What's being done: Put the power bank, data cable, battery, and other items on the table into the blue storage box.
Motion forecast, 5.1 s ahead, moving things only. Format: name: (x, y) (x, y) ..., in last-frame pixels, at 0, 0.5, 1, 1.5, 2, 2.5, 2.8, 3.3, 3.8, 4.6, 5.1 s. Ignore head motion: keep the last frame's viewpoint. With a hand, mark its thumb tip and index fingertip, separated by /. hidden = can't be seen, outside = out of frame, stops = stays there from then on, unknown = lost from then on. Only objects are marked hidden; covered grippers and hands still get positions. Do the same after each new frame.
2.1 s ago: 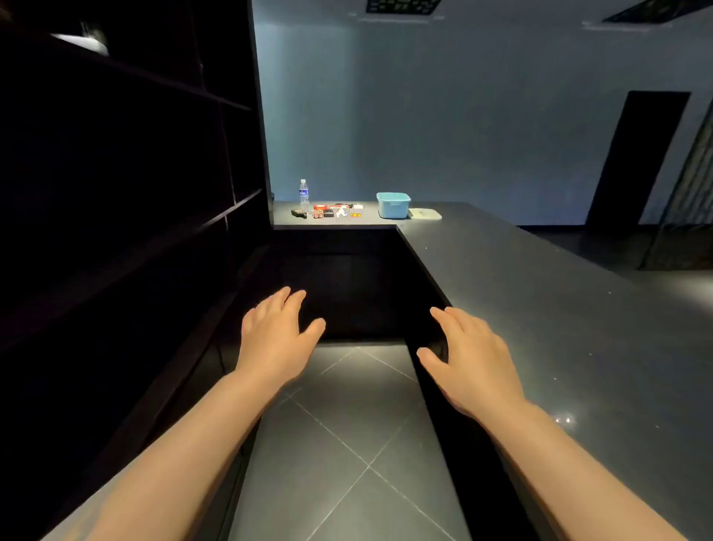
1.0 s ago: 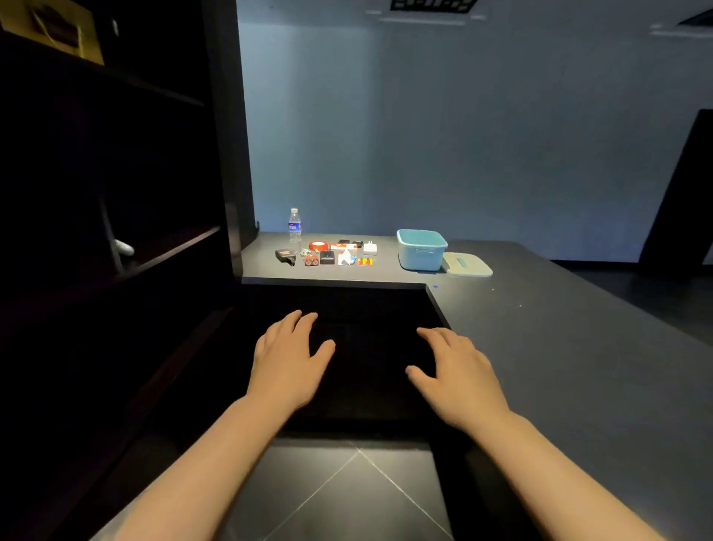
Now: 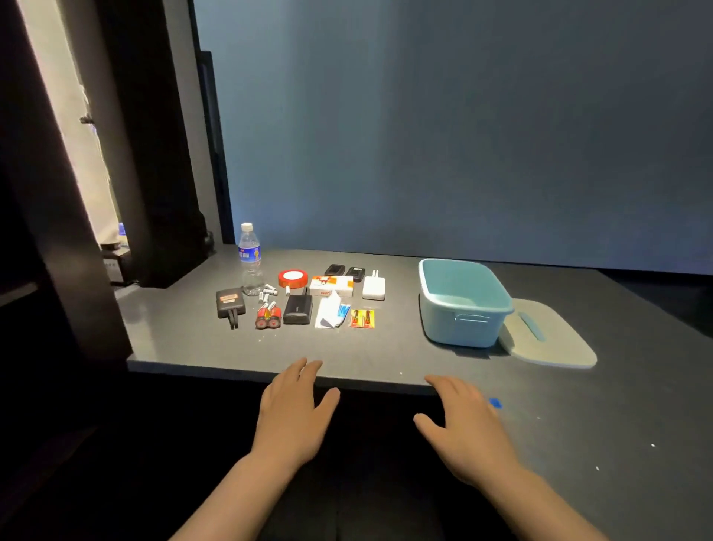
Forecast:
white power bank: (373, 288) (373, 288) (373, 288) (372, 285) (380, 251) (462, 289) (462, 304) (460, 315) stops
plain black power bank: (297, 309) (297, 309) (297, 309) (302, 307) (326, 279) (405, 263) (422, 256) (436, 254) (440, 252) (464, 299) (464, 296)
left hand: (335, 381)/(320, 349) (317, 305)/(309, 292) (313, 306)/(299, 291) (316, 305)/(301, 289) (337, 283)/(325, 260) (415, 269)/(408, 244) (433, 263)/(425, 239) (448, 265)/(440, 238) (445, 264)/(439, 248) (433, 282)/(430, 267) (339, 306)/(339, 300)
right hand: (416, 406)/(424, 366) (363, 316)/(370, 300) (362, 293)/(375, 280) (361, 290)/(379, 278) (371, 255)/(389, 238) (452, 294)/(467, 282) (452, 307)/(469, 296) (440, 247)/(437, 256) (436, 243)/(440, 253) (453, 297)/(472, 295) (370, 288)/(370, 282)

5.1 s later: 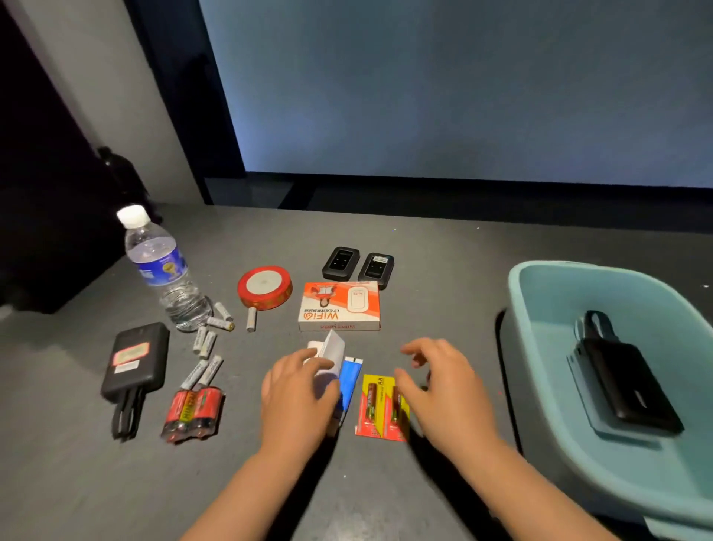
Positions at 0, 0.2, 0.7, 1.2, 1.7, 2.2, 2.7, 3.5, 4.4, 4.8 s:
yellow battery blister pack: (382, 407) (375, 404) (411, 399) (585, 321) (552, 326) (563, 333) stops
blue tube: (348, 386) (348, 386) (353, 381) (466, 314) (491, 306) (532, 285) (609, 301) (555, 323) stops
left hand: (332, 382)/(333, 365) (345, 401)/(335, 388) (353, 409)/(337, 411) (463, 334)/(448, 336) (490, 325)/(473, 329) (527, 309)/(509, 309) (574, 353)/(551, 299) (513, 381)/(479, 330) (321, 378)/(321, 350) (311, 370)/(317, 349)
right hand: (396, 367)/(397, 346) (359, 393)/(386, 367) (404, 409)/(423, 392) (554, 330)/(588, 308) (555, 341)/(554, 315) (570, 301)/(554, 297) (618, 298)/(615, 298) (550, 284)/(549, 270) (346, 319)/(350, 278) (348, 339)/(354, 289)

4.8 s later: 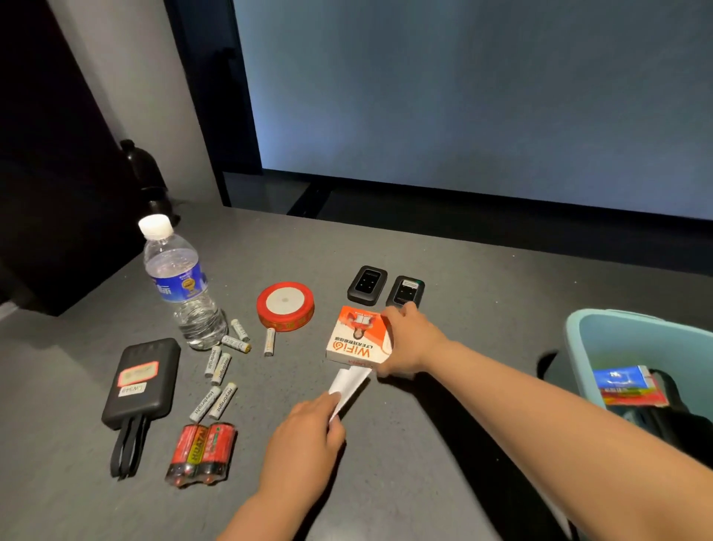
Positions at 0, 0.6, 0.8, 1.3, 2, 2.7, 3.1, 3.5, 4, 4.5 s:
orange and white WiFi box: (362, 338) (708, 402) (691, 457) (632, 461) (637, 484) (662, 517) stops
folded white paper: (348, 388) (533, 365) (578, 375) (577, 370) (630, 385) outside outside hidden hidden hidden
left hand: (336, 412)/(342, 386) (490, 390)/(523, 366) (527, 400)/(551, 373) (524, 391)/(550, 368) (559, 402)/(591, 380) (686, 436)/(673, 391) (648, 426)/(659, 385) (639, 428)/(645, 380) (396, 313)/(400, 287) (378, 285)/(373, 270)
right hand: (374, 373)/(382, 316) (671, 428)/outside (659, 477)/(707, 422) (615, 472)/(635, 413) (657, 507)/(639, 436) outside outside outside (448, 313)/(442, 297) (384, 291)/(403, 280)

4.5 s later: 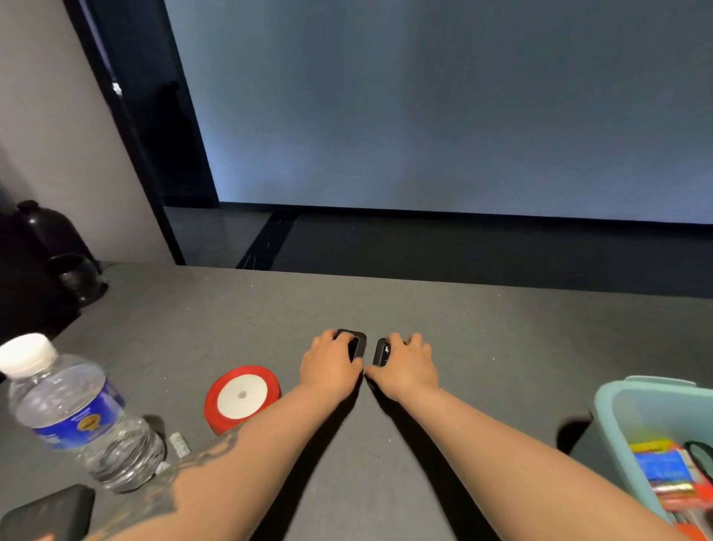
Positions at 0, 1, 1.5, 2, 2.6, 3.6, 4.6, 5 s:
black pocket router with white sticker: (385, 352) outside outside outside stops
black pocket router: (351, 345) (661, 484) outside outside outside outside stops
left hand: (359, 355)/(351, 334) (678, 521)/(638, 443) outside/(704, 447) outside outside outside/(648, 499) outside outside/(160, 527)
right hand: (367, 363)/(388, 344) outside outside/(678, 511) outside outside outside outside outside

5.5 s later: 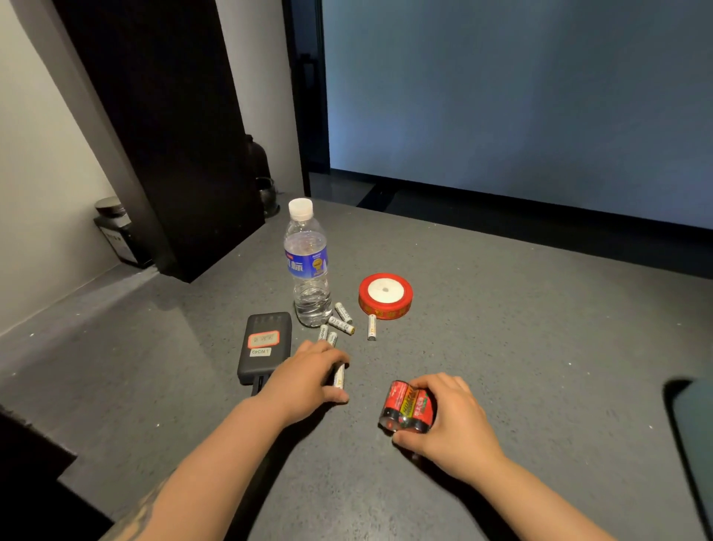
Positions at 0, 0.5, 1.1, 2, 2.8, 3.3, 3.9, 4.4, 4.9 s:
pack of large red batteries: (408, 407) outside outside outside stops
white AA battery: (340, 376) (707, 417) outside outside hidden hidden hidden hidden hidden
white AA battery: (320, 375) (320, 375) (320, 375) (320, 375) (320, 375) (320, 375) (318, 377) (412, 353) outside
white AA battery: (332, 339) (332, 339) (332, 339) (332, 339) (332, 339) (332, 339) (335, 346) (460, 345) outside
left hand: (350, 395)/(352, 354) (703, 455)/(702, 394) outside outside (696, 431)/(689, 389) (317, 392)/(336, 359) (316, 396)/(331, 355) (424, 379)/(423, 338) outside
right hand: (392, 439)/(404, 388) outside outside outside outside (386, 379)/(377, 371) (327, 356)/(336, 335) (455, 363)/(462, 331) outside

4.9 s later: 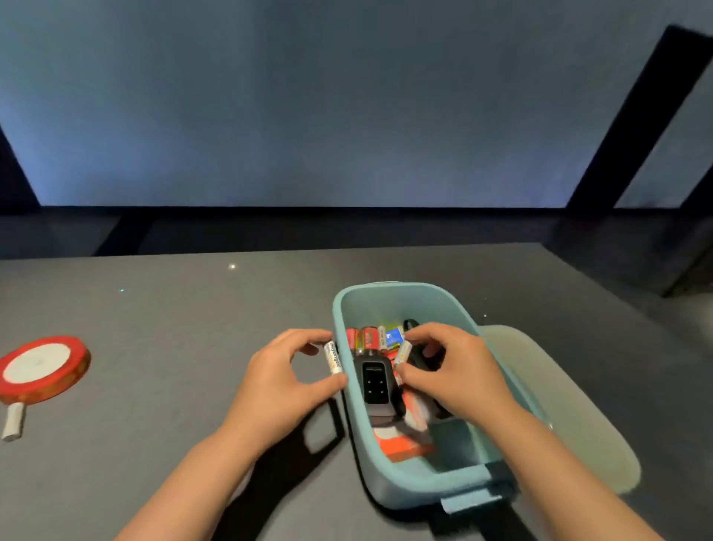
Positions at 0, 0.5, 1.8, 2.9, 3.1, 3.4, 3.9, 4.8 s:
white AA battery: (333, 358) (384, 321) hidden hidden hidden hidden hidden hidden
white AA battery: (402, 354) (394, 335) hidden hidden hidden hidden hidden hidden
white AA battery: outside outside outside outside outside (190, 368) (384, 330) hidden
white AA battery: outside outside outside outside (17, 422) (266, 361) (427, 337) hidden
left hand: (342, 382)/(336, 340) (395, 334)/(388, 300) outside outside outside (209, 392)/(196, 349) (400, 342)/(389, 307) (371, 311)/(364, 296)
right hand: (402, 371)/(403, 340) (395, 341)/(389, 321) outside outside outside/(9, 403) (243, 395)/(270, 350) (417, 356)/(431, 328) (379, 326)/(379, 308)

